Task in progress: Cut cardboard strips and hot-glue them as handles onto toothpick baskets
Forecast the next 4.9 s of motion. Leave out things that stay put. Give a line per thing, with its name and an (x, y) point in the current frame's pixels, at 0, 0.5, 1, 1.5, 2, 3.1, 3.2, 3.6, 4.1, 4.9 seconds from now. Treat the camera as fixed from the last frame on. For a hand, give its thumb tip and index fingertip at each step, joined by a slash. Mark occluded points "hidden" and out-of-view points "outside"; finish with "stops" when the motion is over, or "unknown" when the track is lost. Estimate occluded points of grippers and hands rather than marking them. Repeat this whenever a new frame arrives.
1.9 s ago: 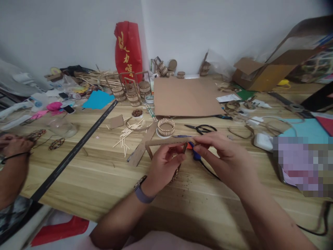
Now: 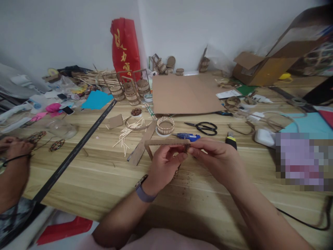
toothpick basket with cardboard handle: (166, 143) (166, 143) (167, 144) (167, 144) (173, 138) (174, 144) (174, 144) (175, 144) (174, 144) (171, 147)
left hand: (188, 154)/(182, 147) (188, 155)/(184, 148) (185, 154)/(182, 148) (188, 156)/(183, 150) (186, 158)/(191, 155) (190, 161)/(191, 160) (191, 161)/(191, 159) (193, 162)/(194, 161) (200, 153)/(203, 154) (198, 152)/(202, 148)
right hand: (188, 149)/(185, 150) (187, 148)/(186, 152) (187, 147)/(182, 151) (188, 147)/(182, 146) (186, 151)/(182, 150) (187, 158)/(183, 160) (188, 158)/(183, 160) (190, 157)/(186, 161) (198, 149)/(194, 153) (193, 147)/(191, 152)

